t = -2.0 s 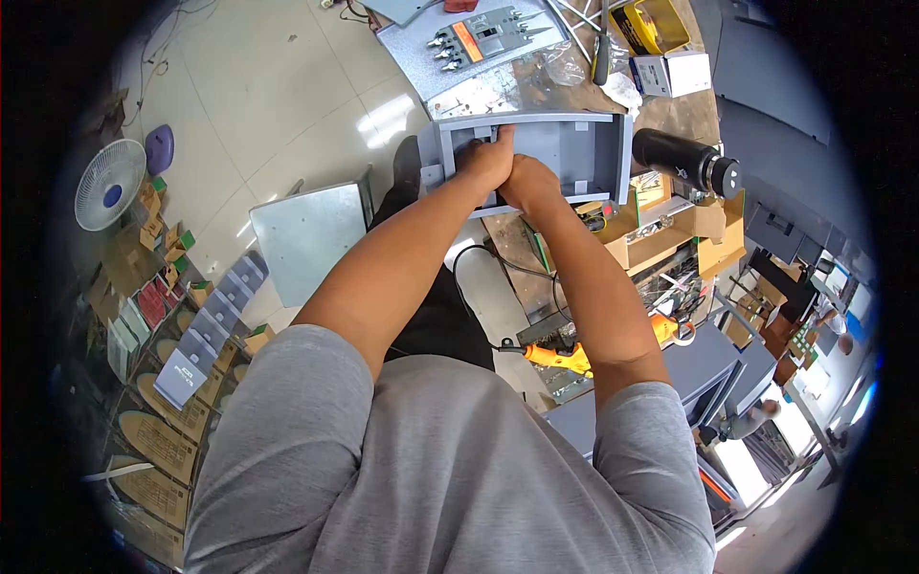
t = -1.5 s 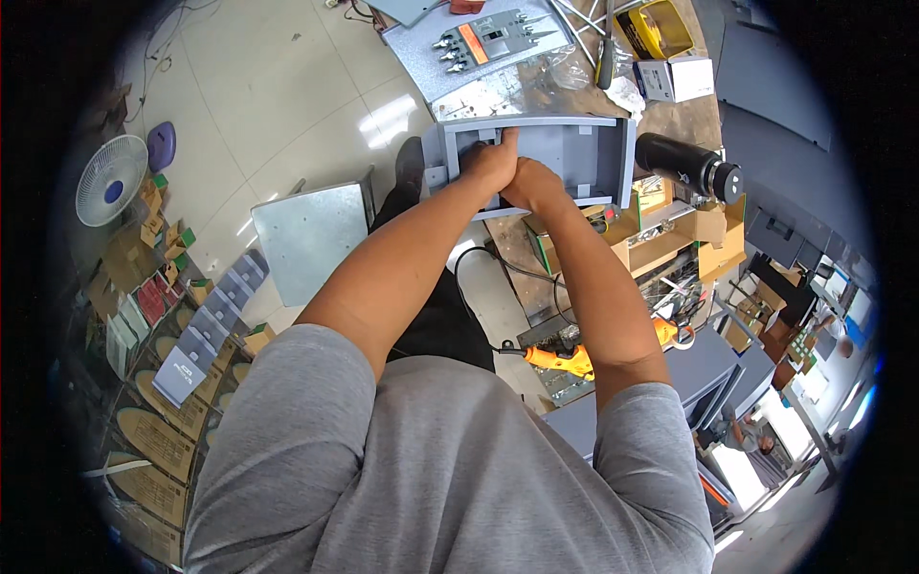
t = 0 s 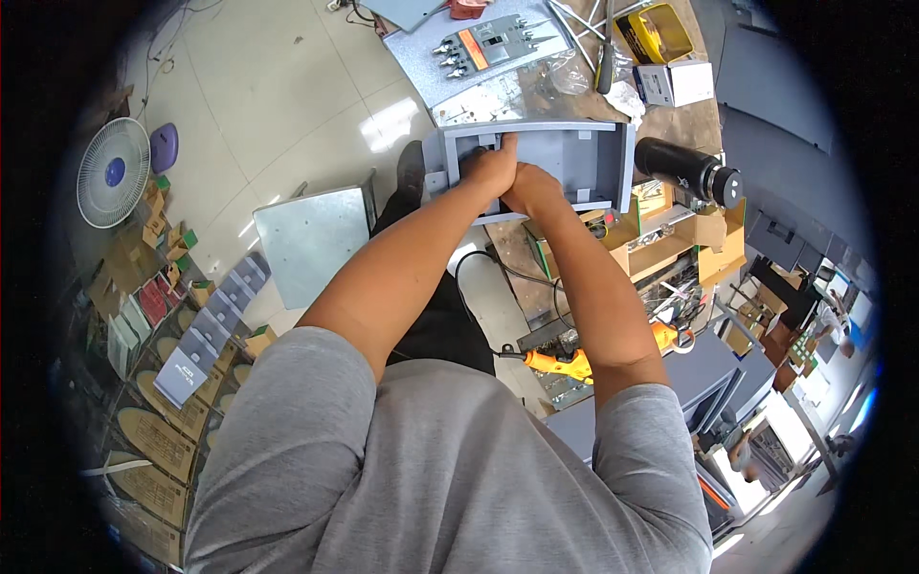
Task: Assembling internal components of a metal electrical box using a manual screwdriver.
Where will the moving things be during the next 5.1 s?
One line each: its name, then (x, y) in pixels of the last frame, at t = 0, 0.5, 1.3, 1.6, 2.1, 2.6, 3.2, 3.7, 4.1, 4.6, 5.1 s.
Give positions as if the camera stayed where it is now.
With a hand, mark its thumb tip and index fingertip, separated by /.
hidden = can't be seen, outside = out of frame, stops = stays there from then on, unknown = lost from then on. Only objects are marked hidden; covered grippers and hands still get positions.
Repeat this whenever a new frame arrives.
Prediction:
gray metal electrical box: (538, 171) (538, 172) (537, 172) (538, 172) (528, 167) (512, 159) stops
left hand: (510, 127)/(491, 157) (511, 130)/(491, 160) (511, 131)/(488, 153) (508, 133)/(487, 156) (500, 128)/(484, 159) (478, 122)/(469, 155) (479, 118)/(466, 148) (484, 124)/(464, 150) (489, 124)/(467, 153) stops
right hand: (497, 188)/(505, 180) (499, 191)/(509, 186) (501, 193)/(504, 184) (497, 188)/(506, 184) (538, 161)/(540, 170) (489, 179)/(505, 174) (479, 174)/(493, 167) (478, 178)/(487, 178) (484, 184)/(490, 182) (479, 188)/(488, 184) (505, 151)/(508, 153)

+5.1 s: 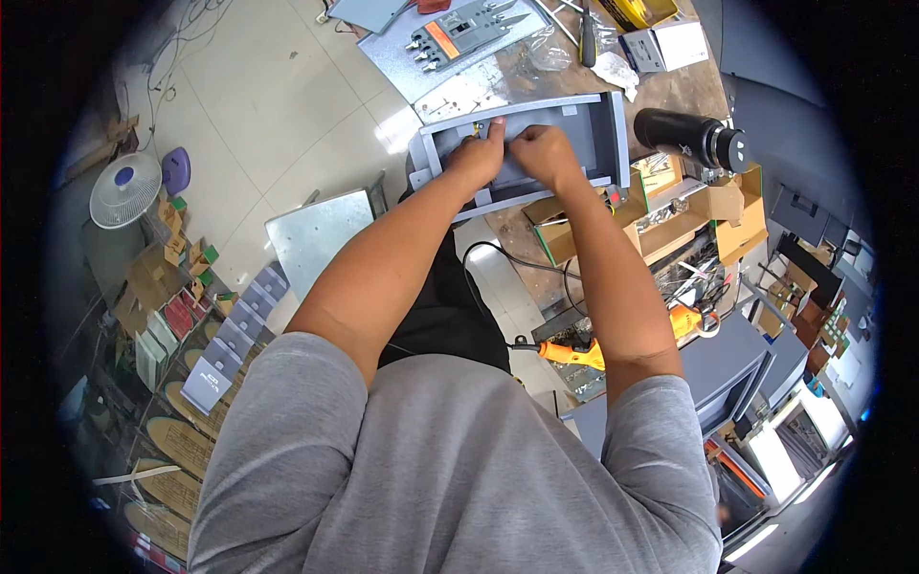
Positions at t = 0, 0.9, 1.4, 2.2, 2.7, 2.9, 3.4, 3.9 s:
gray metal electrical box: (524, 154) (543, 153) (541, 152) (522, 149) (524, 149) (527, 149) (535, 152) (539, 152)
small red standoff insulator: hidden (539, 150) (556, 147) (554, 142) (535, 151) (514, 165) hidden hidden
left hand: (498, 118)/(479, 147) (508, 147)/(512, 159) (512, 136)/(506, 157) (486, 152)/(487, 164) (493, 128)/(491, 155) (498, 130)/(494, 156) (498, 151)/(500, 163) (507, 133)/(502, 159)
right hand: (515, 143)/(519, 144) (547, 150)/(530, 146) (572, 146)/(546, 135) (572, 141)/(545, 135) (533, 156)/(534, 149) (518, 168)/(516, 161) stops

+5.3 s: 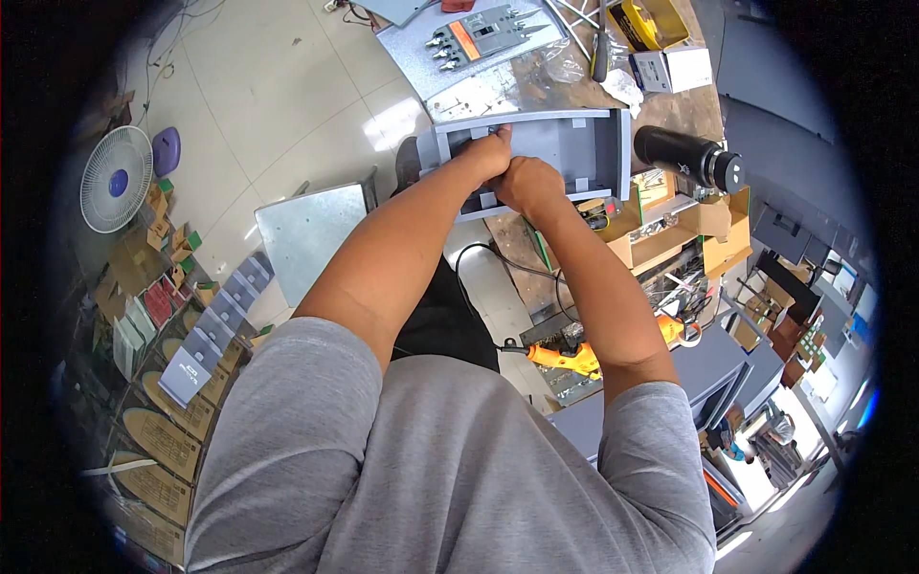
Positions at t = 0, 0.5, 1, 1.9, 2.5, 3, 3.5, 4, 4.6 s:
gray metal electrical box: (531, 162) (532, 162) (529, 162) (525, 163) (507, 151) (509, 154) (516, 154) stops
left hand: (508, 125)/(496, 150) (505, 125)/(490, 147) (503, 125)/(491, 149) (499, 130)/(487, 155) (478, 113)/(463, 145) (488, 118)/(464, 144) (500, 120)/(472, 140) stops
right hand: (494, 180)/(511, 178) (487, 181)/(508, 175) (484, 181)/(503, 174) (481, 187)/(494, 178) (465, 168)/(472, 163) (472, 168)/(475, 166) (477, 173)/(479, 168) stops

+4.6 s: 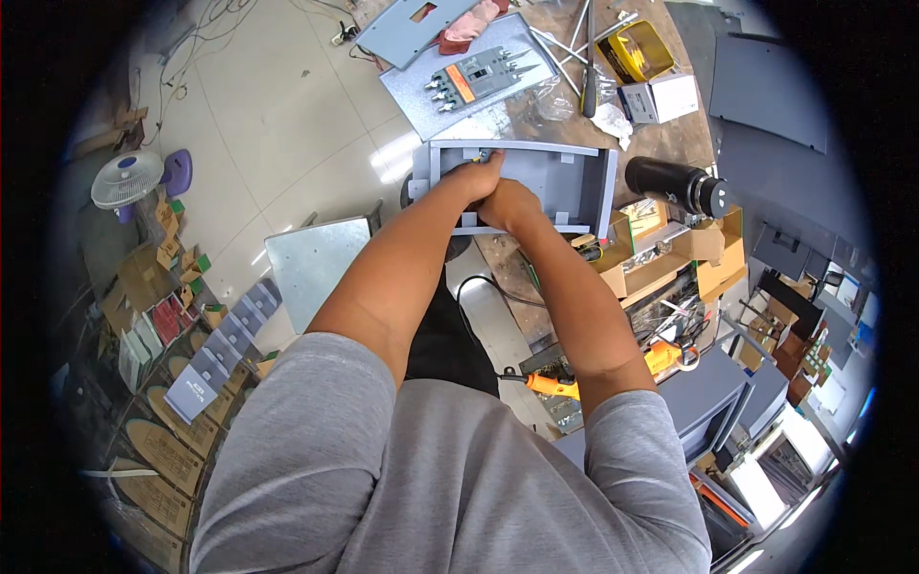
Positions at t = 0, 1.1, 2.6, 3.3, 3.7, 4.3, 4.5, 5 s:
gray metal electrical box: (521, 188) (521, 189) (524, 191) (526, 192) (523, 195) (491, 175) (498, 166) (467, 135)
black and yellow handled screwdriver: (587, 253) (587, 253) (587, 253) (587, 253) (587, 253) (587, 253) (587, 253) (503, 211)
left hand: (499, 150)/(478, 171) (504, 148)/(489, 172) (514, 153)/(495, 169) (515, 154)/(500, 170) (513, 155)/(498, 170) (473, 167)/(451, 193) (460, 177)/(423, 188) (391, 179)/(390, 156)
right hand: (482, 207)/(484, 200) (484, 209)/(484, 203) (491, 213)/(487, 207) (485, 208)/(481, 203) (482, 209)/(478, 204) (533, 190)/(534, 182) (598, 262)/(602, 251) (495, 212)/(496, 195)

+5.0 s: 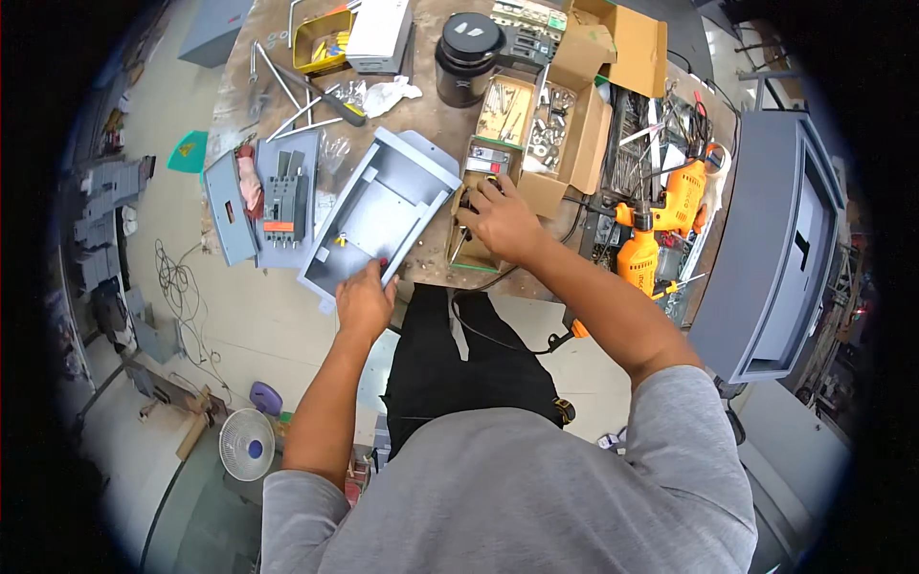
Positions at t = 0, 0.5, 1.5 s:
black and yellow handled screwdriver: (467, 230) (550, 256) (527, 301)
left hand: (394, 281)/(378, 268) (436, 208)/(427, 193) (442, 162)/(441, 164)
right hand: (479, 226)/(467, 214) (533, 269)/(538, 241) (508, 321)/(519, 297)

